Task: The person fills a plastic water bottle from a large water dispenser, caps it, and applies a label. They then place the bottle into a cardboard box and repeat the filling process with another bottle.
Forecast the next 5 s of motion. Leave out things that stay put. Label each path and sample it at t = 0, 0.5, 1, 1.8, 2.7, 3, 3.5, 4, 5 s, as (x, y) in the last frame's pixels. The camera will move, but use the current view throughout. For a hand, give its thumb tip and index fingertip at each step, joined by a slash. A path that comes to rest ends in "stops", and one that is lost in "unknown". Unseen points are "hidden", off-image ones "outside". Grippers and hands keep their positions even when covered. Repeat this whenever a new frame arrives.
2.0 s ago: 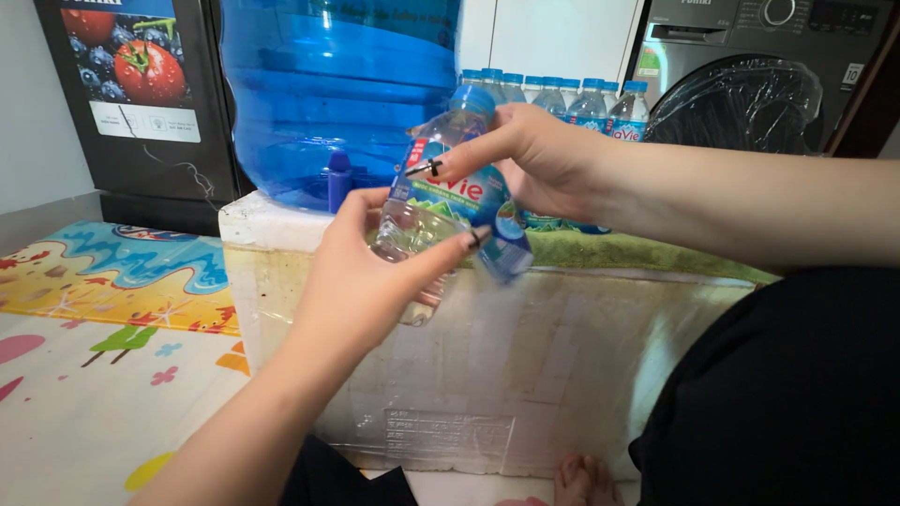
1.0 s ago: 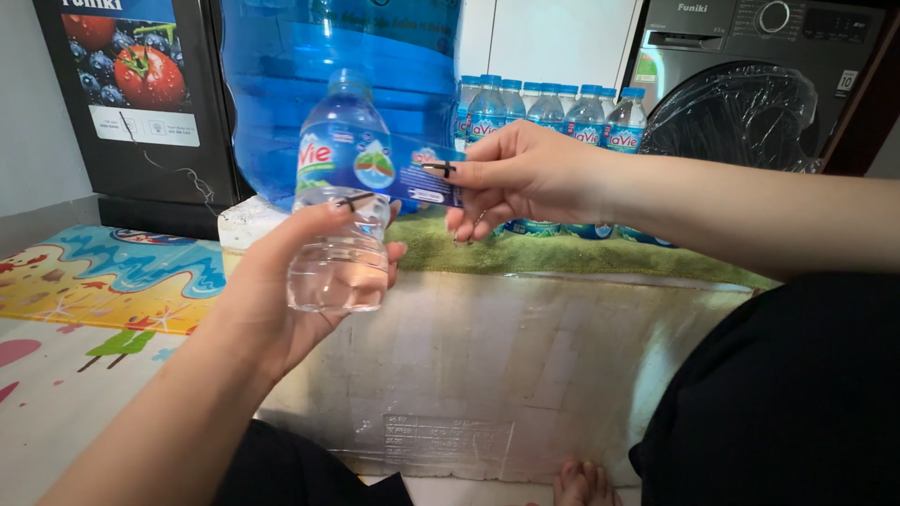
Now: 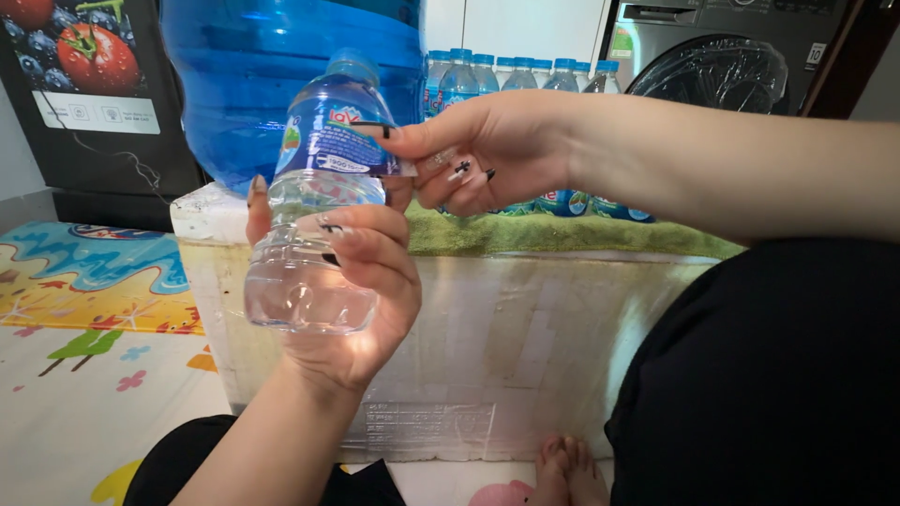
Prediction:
filled clear plastic bottle with blue cap: (326, 200) (339, 195) (337, 200) (387, 221) (390, 222) (388, 225) (393, 237) (409, 232) (575, 28)
blue LaVie label: (340, 141) (350, 136) (351, 148) (387, 201) (389, 198) (387, 201) (394, 210) (408, 206) (564, 47)
left hand: (254, 191)/(369, 187) (263, 176)/(365, 194) (274, 183)/(367, 177) (401, 207)/(425, 214) (407, 214)/(426, 202) (408, 228)/(419, 206) (409, 236)/(443, 237) (422, 227)/(450, 214) (583, 96)/(529, 24)
right hand: (388, 147)/(378, 165) (401, 134)/(404, 178) (407, 142)/(379, 120) (396, 177)/(368, 167) (391, 162)/(425, 166) (385, 162)/(435, 163) (393, 210)/(368, 119) (431, 134)/(390, 103) outside

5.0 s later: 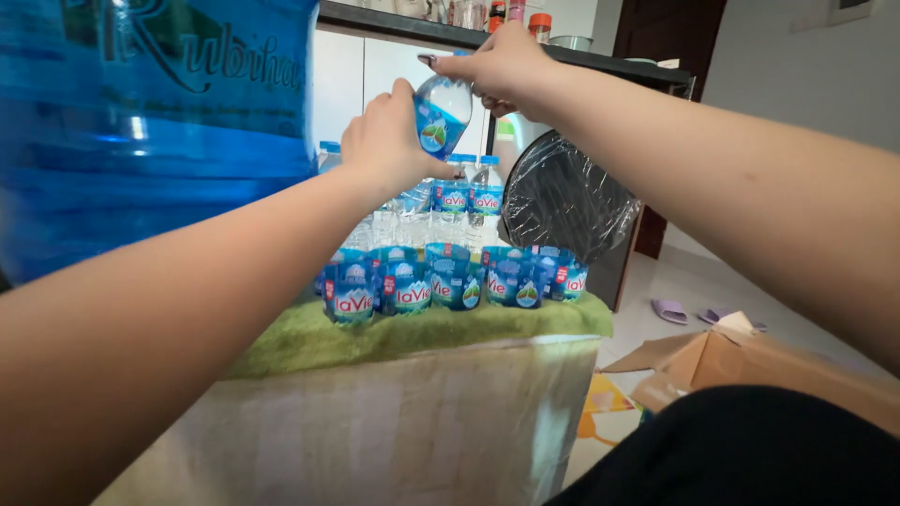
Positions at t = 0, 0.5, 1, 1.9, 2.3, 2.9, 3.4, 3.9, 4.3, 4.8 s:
filled clear plastic bottle with blue cap: (439, 119) (421, 190) (417, 202) (360, 170) stops
blue LaVie label: (439, 129) (421, 194) (418, 203) hidden hidden (364, 176) stops
open cardboard box: (752, 372) (752, 372) (752, 372) (752, 372) (752, 372) outside outside outside outside hidden
unlabeled clear plastic bottle: hidden hidden hidden hidden hidden outside (823, 468) (857, 463) (847, 403) outside
left hand: (464, 170)/(409, 107) (402, 225)/(383, 209) (410, 243)/(381, 216) (559, 236)/(540, 232) (708, 375)/(659, 326) (735, 272)/(743, 263) (726, 233)/(734, 217) (716, 269)/(719, 278) (676, 355)/(657, 332) (815, 181)/(816, 208)
right hand: (431, 66)/(472, 84) (427, 149)/(421, 139) (420, 163)/(408, 143) (620, 265)/(618, 279) (815, 479)/(812, 487) (768, 476)/(717, 401) (743, 430)/(744, 389) (807, 471)/(811, 461) (899, 344)/(859, 372) outside

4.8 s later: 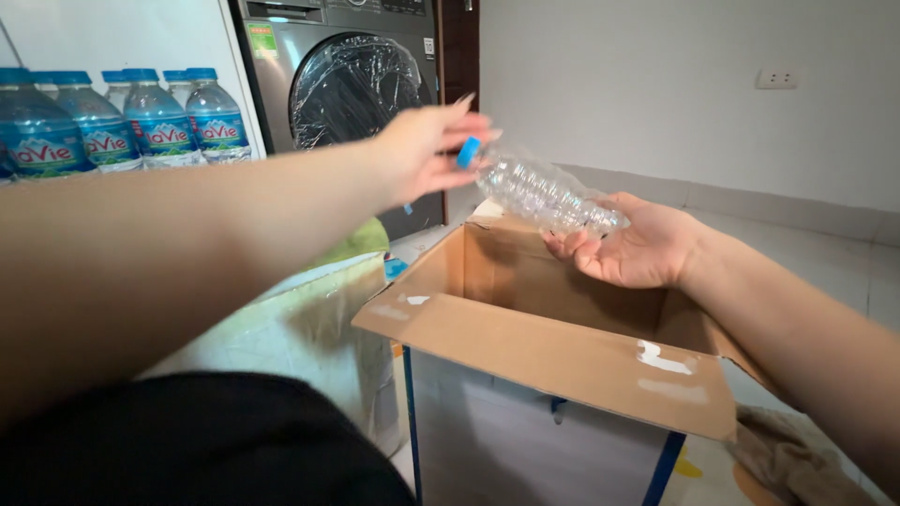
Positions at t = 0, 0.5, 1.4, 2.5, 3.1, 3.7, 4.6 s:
unlabeled clear plastic bottle: (546, 193) (378, 117) outside outside outside outside outside
blue bottle cap: (468, 152) (262, 68) outside hidden outside stops
left hand: (465, 100)/(484, 119) (244, 57)/(259, 50) outside outside outside outside outside
right hand: (588, 204)/(558, 233) (462, 103)/(433, 154) outside outside outside outside outside

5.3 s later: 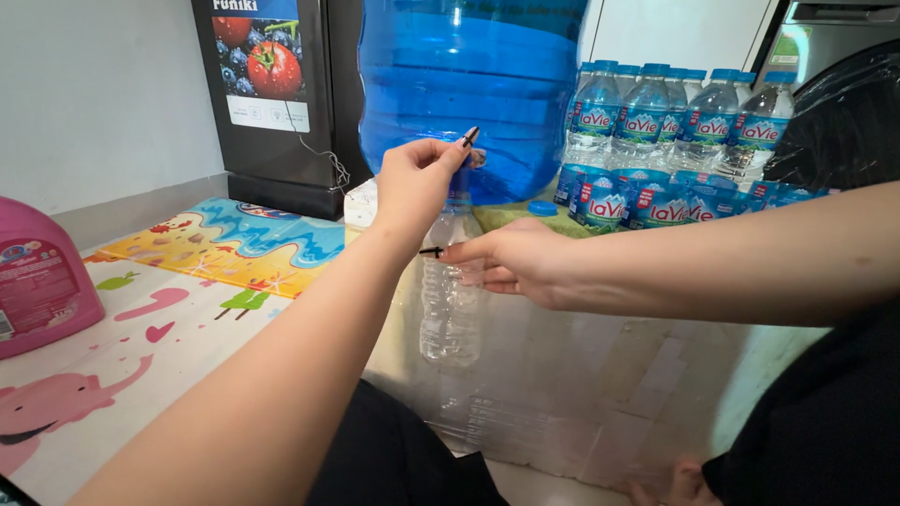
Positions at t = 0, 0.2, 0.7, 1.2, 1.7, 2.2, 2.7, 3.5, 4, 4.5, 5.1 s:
right hand: (439, 256)/(464, 252) (440, 256)/(464, 253) (438, 256)/(468, 251) (436, 257)/(473, 249) (433, 257)/(475, 245) (424, 255)/(474, 245) (434, 258)/(474, 247) (436, 259)/(475, 246) (439, 259)/(470, 249) (434, 258)/(477, 244) (433, 256)/(481, 240)

